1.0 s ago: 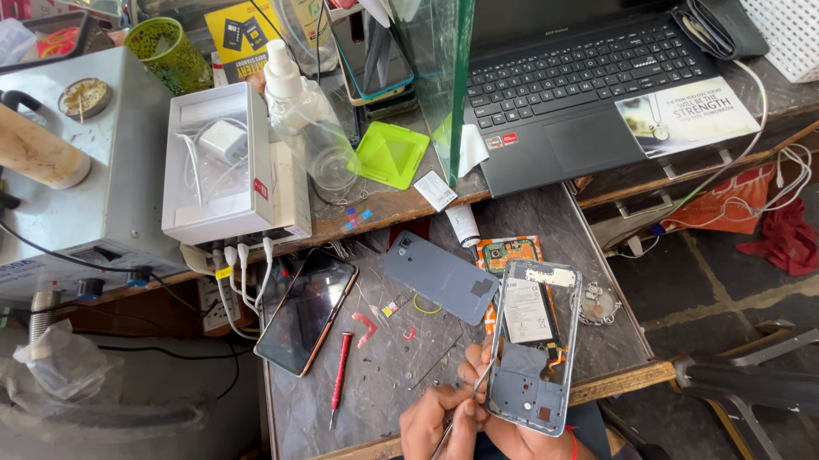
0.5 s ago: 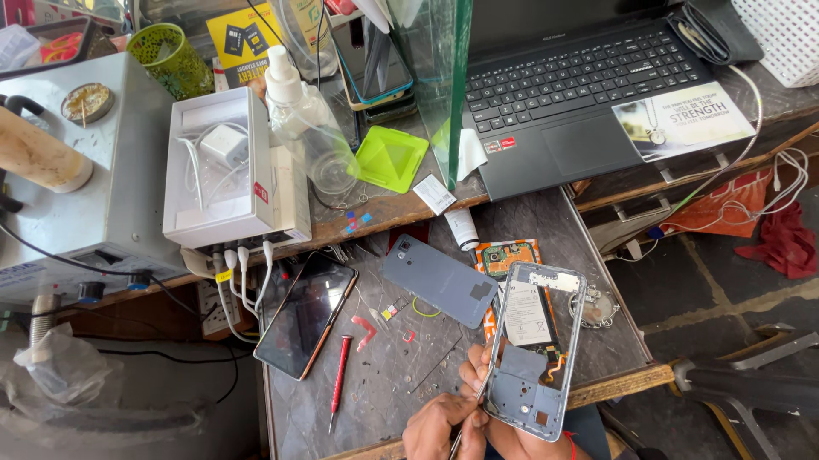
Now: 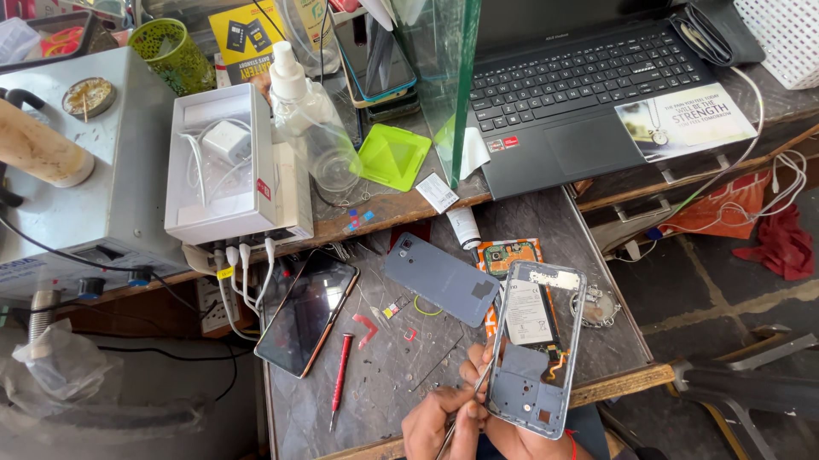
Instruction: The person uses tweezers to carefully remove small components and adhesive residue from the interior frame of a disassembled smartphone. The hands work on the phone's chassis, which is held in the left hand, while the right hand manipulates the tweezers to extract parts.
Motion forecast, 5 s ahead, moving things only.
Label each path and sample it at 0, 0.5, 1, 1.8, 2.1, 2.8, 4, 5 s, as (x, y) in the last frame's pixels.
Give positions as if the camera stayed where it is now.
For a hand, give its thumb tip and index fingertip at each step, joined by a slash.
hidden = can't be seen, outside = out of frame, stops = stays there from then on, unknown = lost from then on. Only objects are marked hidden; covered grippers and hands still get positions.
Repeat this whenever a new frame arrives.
gray smartphone chassis frame: (537, 349) (539, 353) (539, 350) (536, 350) (534, 349) (542, 357) (543, 372) (539, 372)
metal tweezers: (465, 410) (470, 424) (469, 415) (463, 411) (449, 415) (450, 410) (442, 400) (469, 409)
left hand: (467, 399)/(469, 400) (475, 408)/(470, 407) (471, 408)/(467, 411) (465, 403)/(466, 402) (455, 408)/(458, 401) (462, 417)/(447, 413) (480, 439)/(467, 415) (478, 424)/(467, 408)

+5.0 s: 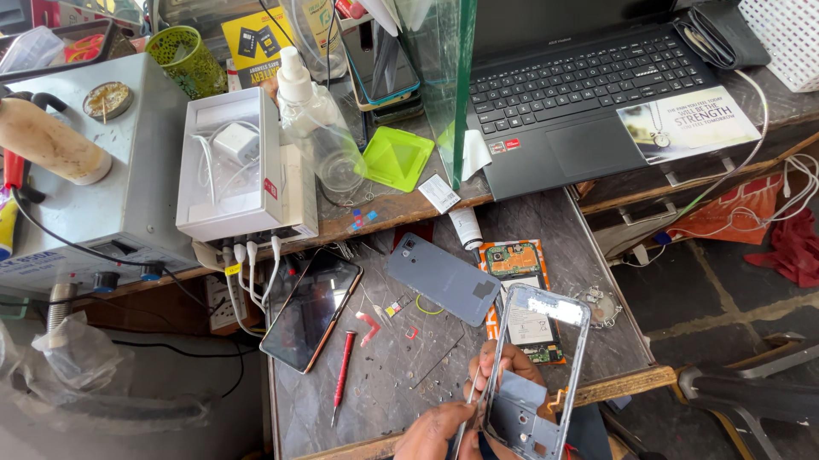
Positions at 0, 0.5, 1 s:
right hand: (507, 362)/(494, 367) (503, 367)/(487, 369) (494, 370)/(481, 381)

